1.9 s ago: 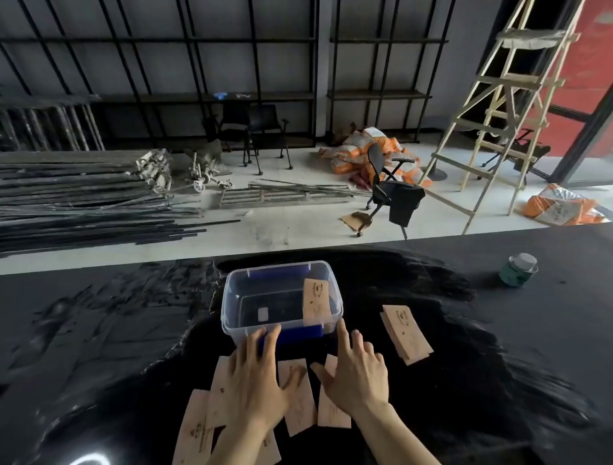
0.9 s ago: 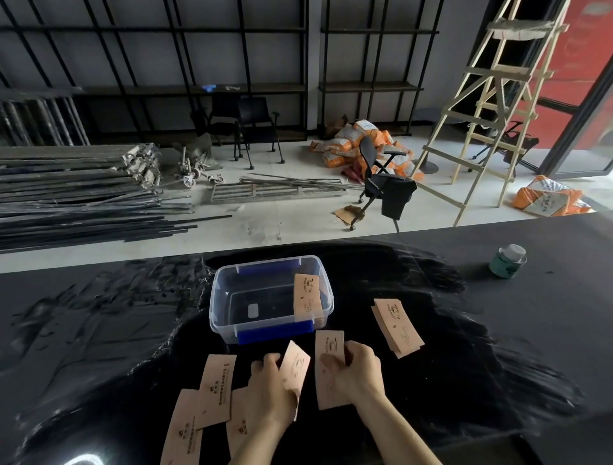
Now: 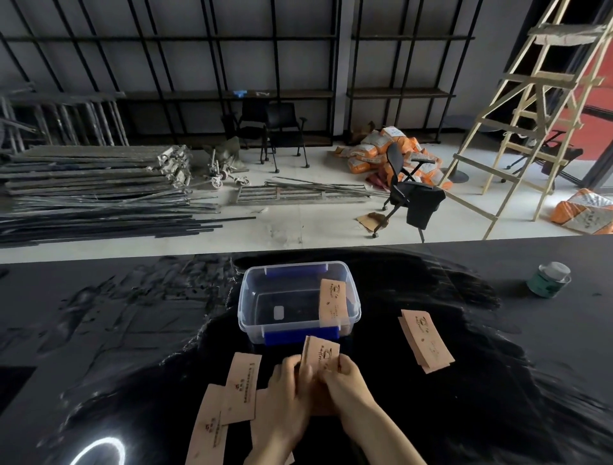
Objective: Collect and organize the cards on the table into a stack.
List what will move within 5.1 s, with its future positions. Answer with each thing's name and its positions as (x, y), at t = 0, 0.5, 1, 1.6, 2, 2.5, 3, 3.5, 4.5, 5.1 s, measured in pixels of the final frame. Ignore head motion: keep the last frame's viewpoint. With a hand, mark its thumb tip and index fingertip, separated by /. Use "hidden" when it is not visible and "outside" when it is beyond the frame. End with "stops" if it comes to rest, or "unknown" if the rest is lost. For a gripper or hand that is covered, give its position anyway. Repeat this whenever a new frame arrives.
brown printed card: (322, 362) (317, 380) (296, 366) (303, 387) (292, 395) (274, 396) (284, 394) (280, 387) (418, 327) (427, 331)
brown printed card: (240, 386) (247, 370) (271, 357) hidden hidden hidden hidden hidden hidden hidden
brown printed card: (261, 420) (261, 420) (261, 420) (250, 444) (239, 443) (225, 411) hidden hidden hidden hidden
brown printed card: (209, 427) (209, 427) (209, 427) (209, 427) (209, 427) (209, 427) (223, 417) (257, 388) hidden hidden
small pile of brown cards: (426, 340) (426, 340) (426, 340) (426, 340) (426, 340) (426, 340) (426, 340) (426, 340) (426, 340) (439, 353)
left hand: (309, 362)/(309, 357) (258, 380)/(236, 350) (270, 357)/(267, 343) (268, 438)/(259, 366) (260, 411)/(262, 356) (243, 368)/(241, 339) (216, 404)/(207, 370) (243, 363)/(244, 347) (415, 343)/(392, 329) (420, 330)/(388, 323)
right hand: (319, 375)/(318, 368) (321, 373)/(315, 368) (299, 371)/(293, 366) (311, 377)/(303, 378) (302, 383)/(291, 386) (282, 385)/(271, 387) (294, 383)/(284, 381) (291, 380)/(279, 378) (424, 343)/(428, 332) (436, 329)/(449, 323)

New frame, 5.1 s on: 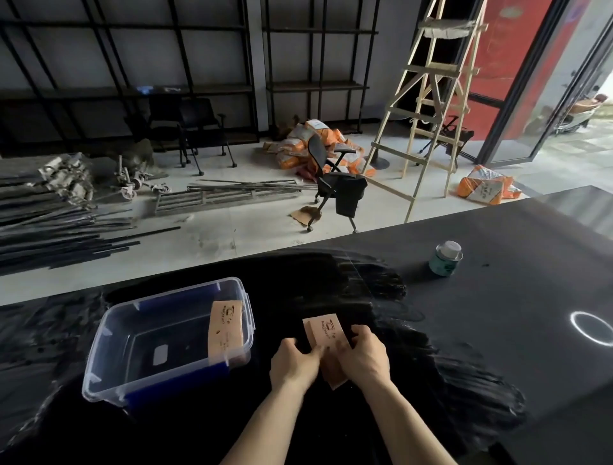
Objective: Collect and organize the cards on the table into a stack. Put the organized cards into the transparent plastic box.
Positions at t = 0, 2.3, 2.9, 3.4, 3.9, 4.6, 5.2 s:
brown printed card: (328, 343) hidden hidden hidden (167, 450) (175, 445) (174, 448)

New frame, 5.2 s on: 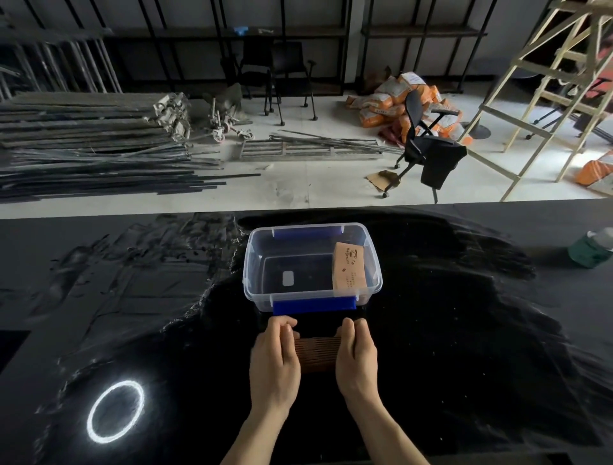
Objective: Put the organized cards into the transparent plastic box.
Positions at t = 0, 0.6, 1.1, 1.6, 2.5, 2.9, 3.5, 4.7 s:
brown printed card: (317, 354) (325, 351) (317, 314) (308, 313) (285, 282) (303, 290) (328, 318) (333, 317)
transparent plastic box with blue clips: (312, 268) (312, 268) (312, 268) (312, 268) (317, 277) (319, 313) (315, 319) (315, 319)
left hand: (288, 325)/(299, 325) (311, 359)/(329, 326) (317, 328)/(305, 308) (314, 315)/(311, 310) (285, 280)/(288, 279) (305, 286)/(303, 287) (329, 326)/(313, 321) (330, 326)/(324, 331)
right hand: (349, 319)/(339, 333) (347, 320)/(339, 336) (332, 328)/(337, 308) (315, 313)/(315, 305) (328, 314)/(322, 298) (339, 396)/(331, 365) (330, 395)/(332, 373) (355, 329)/(342, 311)

